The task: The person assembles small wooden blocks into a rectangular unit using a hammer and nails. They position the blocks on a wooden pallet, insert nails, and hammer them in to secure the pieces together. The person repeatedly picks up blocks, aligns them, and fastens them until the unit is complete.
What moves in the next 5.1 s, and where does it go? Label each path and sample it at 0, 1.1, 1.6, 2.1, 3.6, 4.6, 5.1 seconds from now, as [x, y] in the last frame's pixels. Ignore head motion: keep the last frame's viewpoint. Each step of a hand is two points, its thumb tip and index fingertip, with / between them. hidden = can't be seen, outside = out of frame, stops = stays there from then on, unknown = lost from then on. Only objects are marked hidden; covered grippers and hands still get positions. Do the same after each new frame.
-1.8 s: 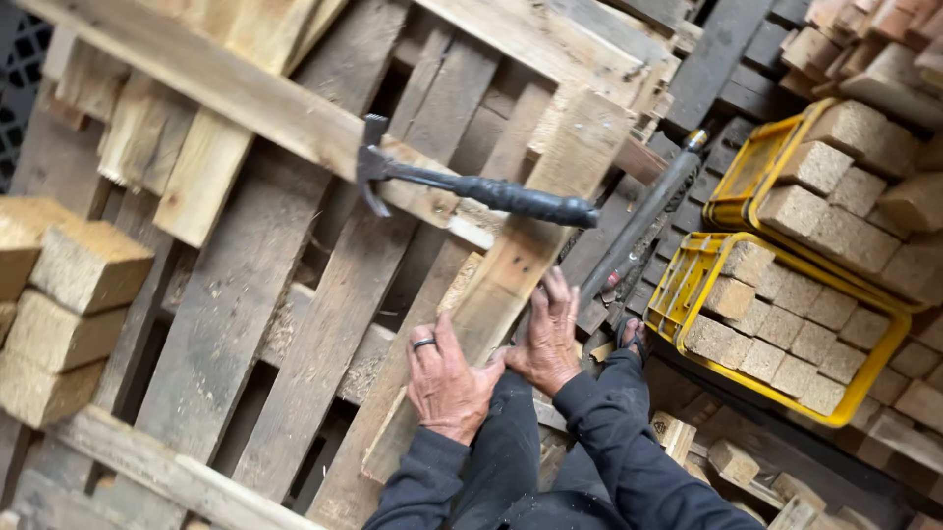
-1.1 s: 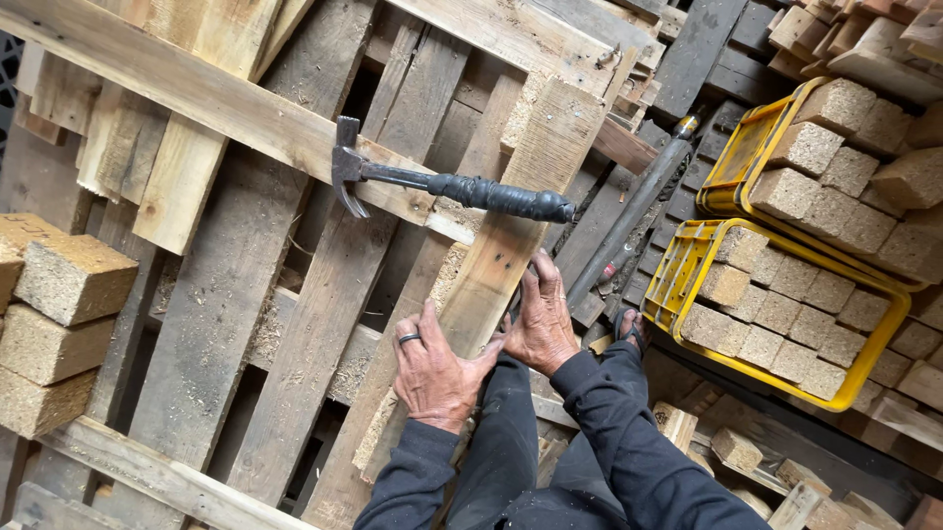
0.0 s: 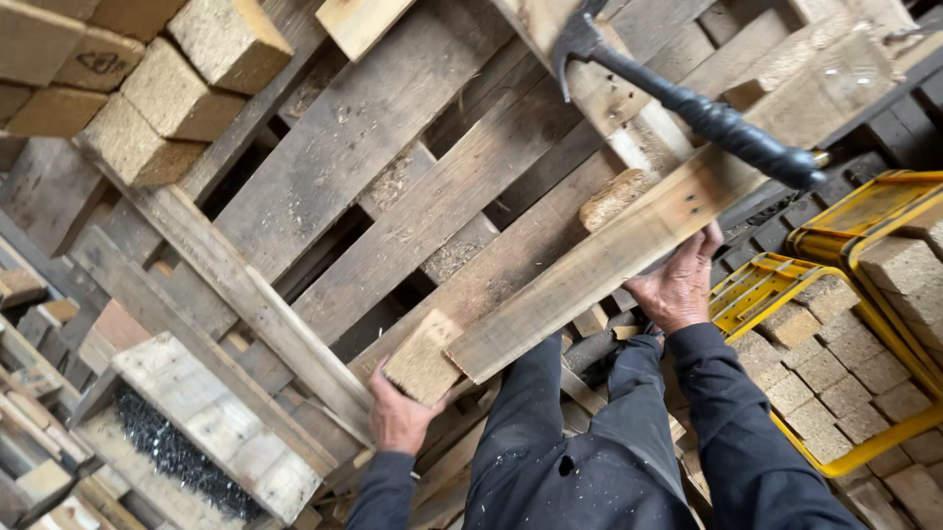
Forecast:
claw hammer with black grip: [675, 97] [675, 97] [675, 97] [675, 97] [627, 63] [730, 279] [716, 272]
long wooden plank: [670, 213] [609, 221] [615, 219] [618, 217] [631, 203] stops
pressed chipboard block: [423, 358] [397, 363] stops
pressed chipboard block: [613, 199] [642, 200] [633, 198] [631, 196] [604, 187] stops
handful of steel nails: hidden hidden hidden hidden [558, 274] [606, 217] [585, 204]
left hand: [444, 399]/[380, 364] [614, 266]/[576, 214] [621, 263]/[584, 215] [620, 267]/[581, 213] [541, 255]/[553, 236] [593, 184]/[609, 194] [608, 191]/[610, 201]
right hand: [608, 267]/[685, 208] [595, 265]/[648, 221] [603, 262]/[644, 224] [604, 266]/[645, 224] [677, 112]/[703, 77] [712, 337]/[715, 347] [705, 329]/[700, 330]

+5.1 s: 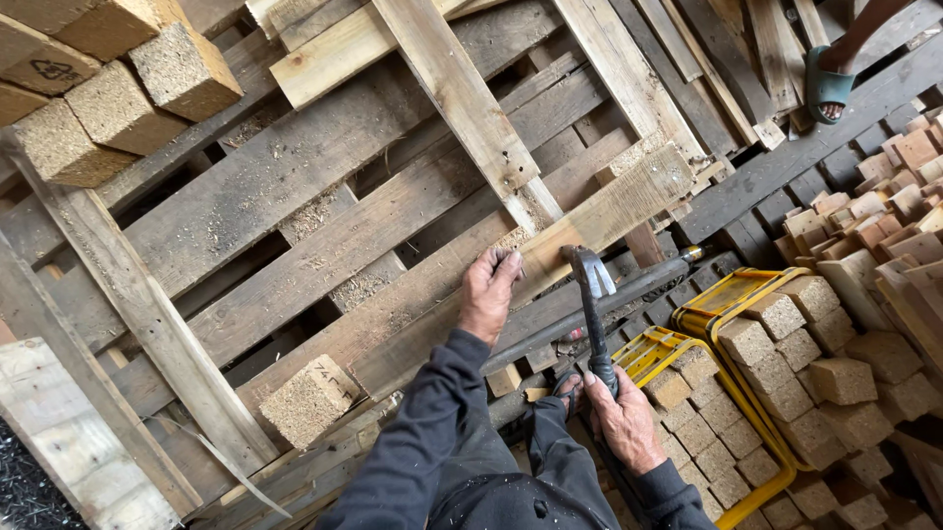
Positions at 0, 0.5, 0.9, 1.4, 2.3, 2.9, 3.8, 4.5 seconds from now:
claw hammer with black grip: [595, 327] [607, 331] [599, 330] [616, 318] [591, 331] [618, 308] [580, 324] [606, 343]
handful of steel nails: [497, 262] [526, 264] [531, 266] [484, 241] [481, 239] [483, 236] [485, 278] [504, 264]
left hand: [515, 253]/[517, 262] [541, 266]/[537, 260] [544, 267]/[540, 261] [492, 226]/[490, 226] [491, 223]/[490, 229] [488, 225]/[484, 212] [490, 251]/[494, 255] [520, 262]/[518, 250]
right hand: [589, 378]/[587, 380] [601, 393]/[596, 402] [605, 384]/[600, 397] [619, 363]/[616, 380] [602, 366]/[606, 393] [624, 360]/[618, 383] [579, 363]/[578, 379] [601, 401]/[594, 402]

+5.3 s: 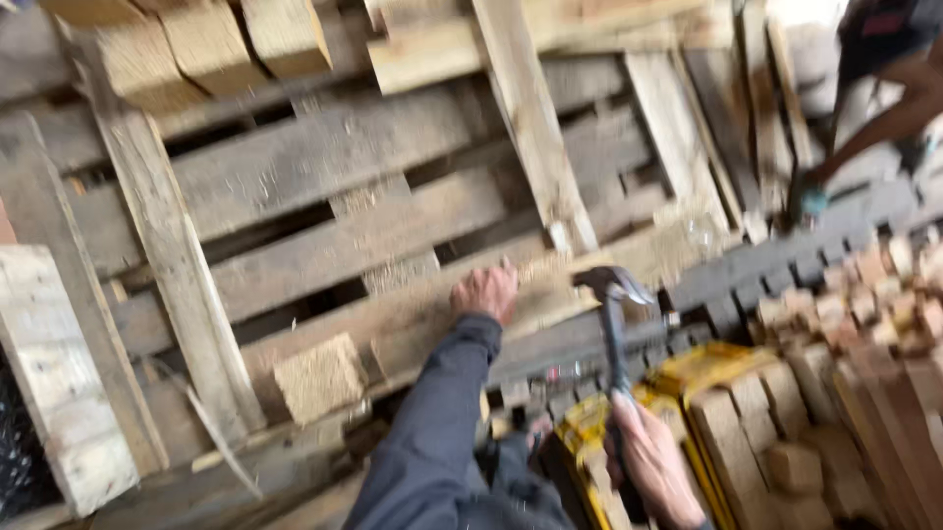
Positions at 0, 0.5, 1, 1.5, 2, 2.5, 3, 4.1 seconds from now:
claw hammer with black grip: [616, 353] [618, 352] [596, 352] [532, 242] [459, 210] stops
long wooden plank: [548, 291] [550, 295] [548, 300] [565, 280] [565, 280] [559, 284] [568, 277] [552, 279]
pressed chipboard block: [320, 378] [320, 378] [320, 378] [320, 378] [322, 363] [400, 328] [392, 318] [400, 309]
left hand: [511, 258]/[502, 295] [507, 238]/[498, 273] [510, 247]/[507, 282] [439, 270]/[432, 261] [343, 399]/[274, 334] [404, 377]/[361, 314] [385, 356]/[377, 347] [395, 369]/[380, 313]
right hand: [619, 391]/[610, 418] [619, 386]/[610, 418] [594, 399]/[591, 412] [547, 299]/[567, 308] [434, 329]/[430, 302] [431, 317]/[435, 307] [468, 379]/[477, 329] [418, 359]/[414, 281]

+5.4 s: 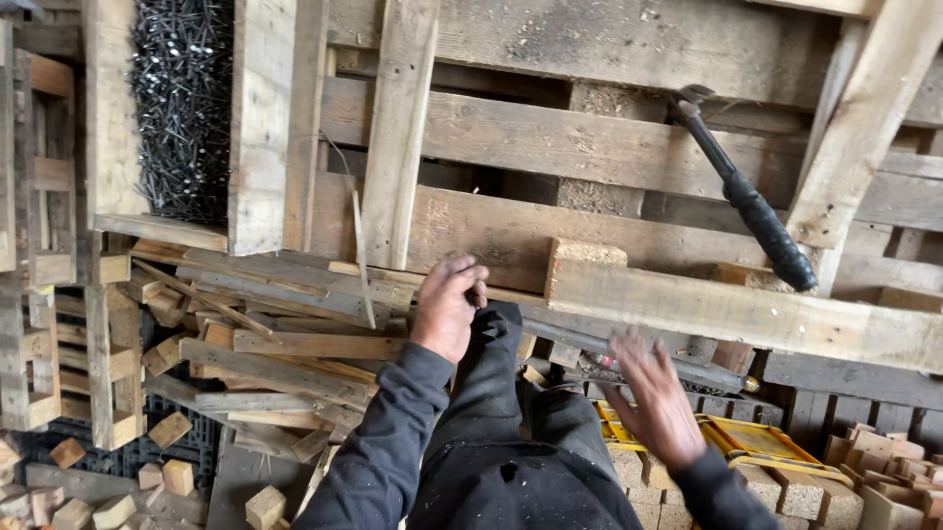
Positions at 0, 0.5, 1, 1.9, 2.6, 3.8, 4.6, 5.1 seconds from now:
claw hammer with black grip: [737, 187] [732, 176] [675, 106] [738, 184] [674, 393] [683, 380] [677, 374] [670, 380]
handful of steel nails: [473, 293] [504, 283] [206, 181] [418, 249] [569, 274] [602, 282] [543, 281] hidden
left hand: [471, 265]/[472, 256] [501, 260]/[509, 248] [218, 169]/[193, 163] [411, 212]/[414, 202] [595, 277]/[598, 274] [623, 281]/[628, 262] [566, 275]/[549, 262] [555, 209]/[534, 202]
right hand: [600, 387]/[611, 336] [743, 247]/[769, 202] [646, 165]/[652, 138] [749, 234]/[781, 237] [628, 446]/[640, 444] [657, 432]/[647, 440] [665, 417]/[658, 437] [660, 417]/[655, 434]

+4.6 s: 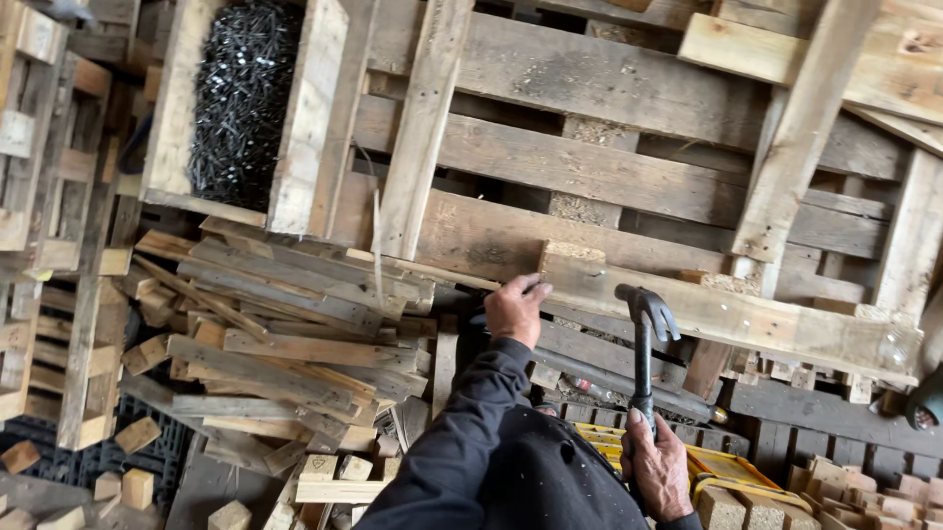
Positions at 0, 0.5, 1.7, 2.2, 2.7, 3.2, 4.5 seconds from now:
claw hammer with black grip: [644, 368] [638, 376] [644, 342] [635, 348] [627, 375] [635, 360] [642, 396]
left hand: [551, 282]/[537, 271] [544, 224]/[526, 218] [543, 225]/[525, 215] [541, 226]/[529, 230] [524, 268]/[511, 270] [516, 269]/[506, 261] [523, 239]/[524, 228]
right hand: [634, 412]/[628, 433] [630, 414]/[626, 433] [646, 376]/[643, 400] [636, 387]/[639, 400] [619, 422]/[616, 434] [623, 408]/[618, 417] [627, 438]/[621, 446]

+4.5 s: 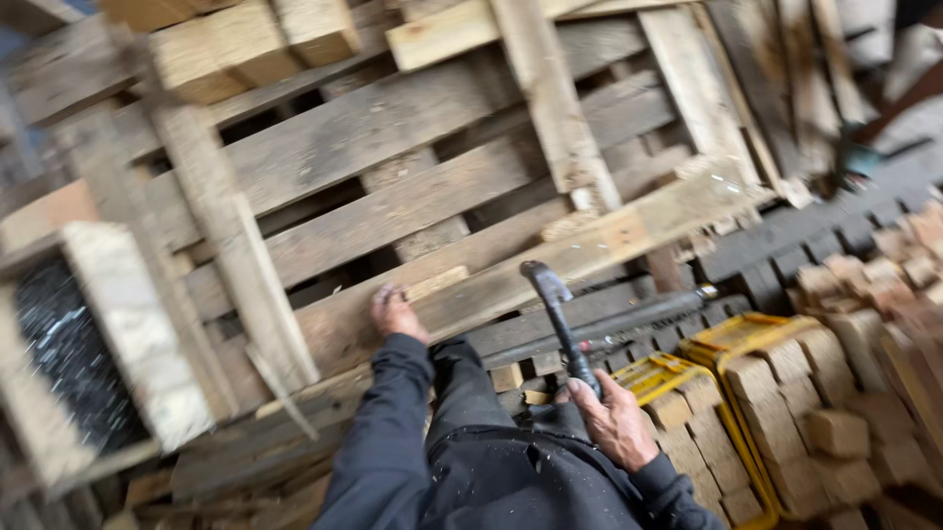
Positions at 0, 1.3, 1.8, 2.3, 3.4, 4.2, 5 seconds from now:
claw hammer with black grip: [567, 339] [533, 324] [530, 335] [530, 338] [681, 316] [511, 326] [505, 338]
left hand: [391, 277]/[385, 268] [442, 303]/[435, 300] [448, 303]/[438, 297] [456, 302]/[444, 288] [445, 318]/[409, 251] [453, 328]/[410, 254] [460, 334]/[418, 260]
right hand: [574, 384]/[580, 391] [549, 367]/[564, 375] [545, 381]/[550, 392] [548, 385]/[559, 391] [632, 349]/[614, 376] [542, 350]/[549, 351] [504, 352]/[526, 349]

